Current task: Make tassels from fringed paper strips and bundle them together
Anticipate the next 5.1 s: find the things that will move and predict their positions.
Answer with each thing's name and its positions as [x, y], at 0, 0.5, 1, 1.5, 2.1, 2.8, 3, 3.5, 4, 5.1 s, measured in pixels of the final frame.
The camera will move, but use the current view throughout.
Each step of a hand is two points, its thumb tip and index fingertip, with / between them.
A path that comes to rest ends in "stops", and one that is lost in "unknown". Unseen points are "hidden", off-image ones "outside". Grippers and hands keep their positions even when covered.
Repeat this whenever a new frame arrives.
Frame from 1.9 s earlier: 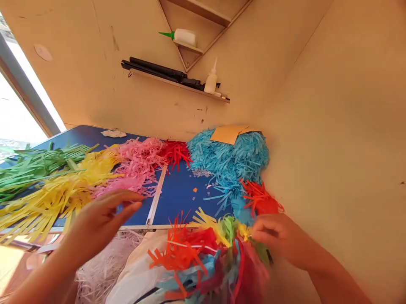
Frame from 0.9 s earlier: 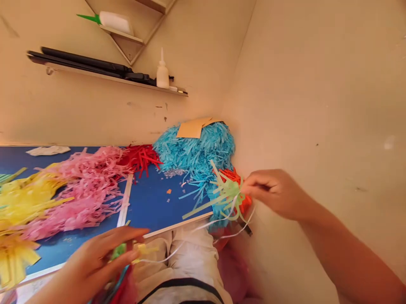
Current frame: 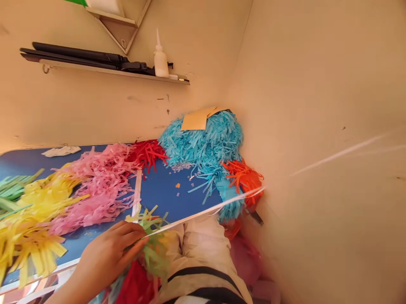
multicolored paper tassel bundle on white string: [140, 266] [151, 281] [164, 254] [162, 261] [175, 256] [168, 258] [178, 253] [158, 256] [161, 263] [164, 262]
left hand: [148, 238]/[149, 237] [171, 252]/[168, 252] [96, 269]/[97, 282] [107, 259]/[109, 266] [191, 238]/[188, 227] [164, 216]/[175, 215] [187, 233]/[184, 224] [141, 246]/[145, 240] [172, 234]/[173, 238] [174, 248]/[175, 248]

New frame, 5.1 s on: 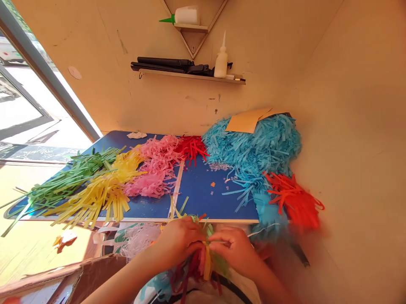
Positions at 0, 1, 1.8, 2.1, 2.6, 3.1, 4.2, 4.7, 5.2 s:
multicolored paper tassel bundle on white string: [193, 253] [220, 235] [257, 222] [239, 215] [217, 248] [234, 251] [173, 223] hidden hidden
left hand: [204, 245]/[205, 245] [205, 204]/[208, 207] [262, 196]/[259, 206] [259, 240]/[260, 242] [243, 228]/[245, 227] [243, 241]/[245, 217] unknown
right hand: [213, 243]/[208, 245] [253, 214]/[248, 214] [278, 197]/[271, 205] [269, 214]/[266, 224] [248, 229]/[249, 223] [260, 220]/[256, 226] [264, 233]/[258, 238] outside [314, 298]/[313, 249]

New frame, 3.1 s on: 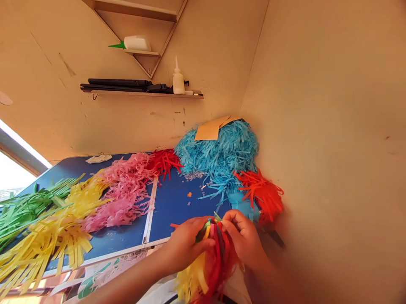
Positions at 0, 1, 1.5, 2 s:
multicolored paper tassel bundle on white string: [206, 258] [140, 250] hidden hidden
right hand: [224, 219]/[223, 226] [232, 231]/[230, 238] [405, 270]/outside [268, 276]/[262, 232]

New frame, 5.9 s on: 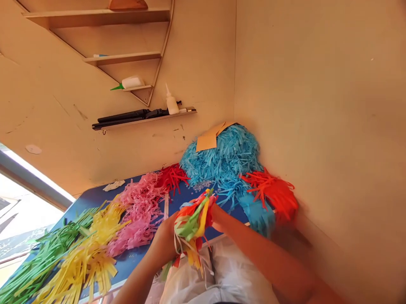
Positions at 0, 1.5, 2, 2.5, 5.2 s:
multicolored paper tassel bundle on white string: [193, 224] [190, 235] [195, 231] [191, 228] [195, 215]
left hand: [190, 227]/[189, 223] [191, 243]/[194, 237] [198, 222]/[205, 225] [189, 227]/[184, 218] unknown
right hand: [195, 202]/[191, 211] [211, 255]/[211, 265] [199, 213]/[198, 224] [192, 221]/[193, 218] outside

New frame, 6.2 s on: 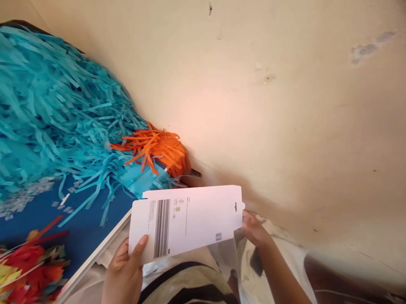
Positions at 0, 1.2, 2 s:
white printed packaging card: [187, 221] [205, 235] [205, 250]
left hand: [146, 235]/[149, 228] [203, 240]/[203, 241] [176, 261]/[181, 259]
right hand: [244, 218]/[233, 214] [207, 229]/[205, 229] [225, 227]/[227, 223]

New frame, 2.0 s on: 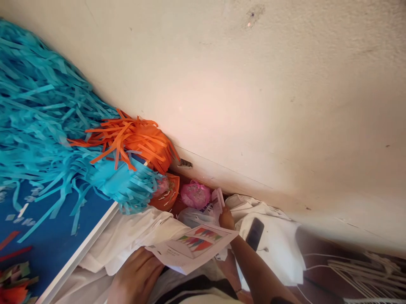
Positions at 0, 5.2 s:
white printed packaging card: [192, 246] [161, 237]
left hand: [160, 263]/[167, 259] [122, 260]/[127, 254]

